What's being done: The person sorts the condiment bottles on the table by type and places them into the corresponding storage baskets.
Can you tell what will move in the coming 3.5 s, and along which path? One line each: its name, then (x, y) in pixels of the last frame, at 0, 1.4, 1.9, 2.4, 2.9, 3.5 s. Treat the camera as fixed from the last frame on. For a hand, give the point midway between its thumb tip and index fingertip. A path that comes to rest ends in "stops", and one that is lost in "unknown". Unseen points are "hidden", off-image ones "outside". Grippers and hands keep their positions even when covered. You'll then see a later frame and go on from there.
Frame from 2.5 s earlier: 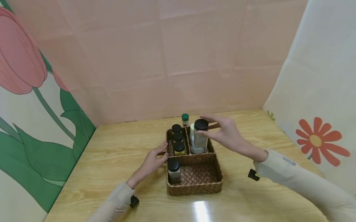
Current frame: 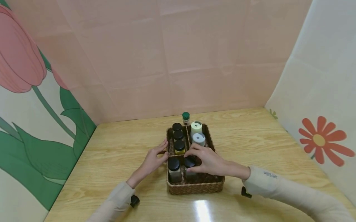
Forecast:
right hand: (194, 164) (199, 149) (202, 141) (202, 132) (202, 125) (201, 118)

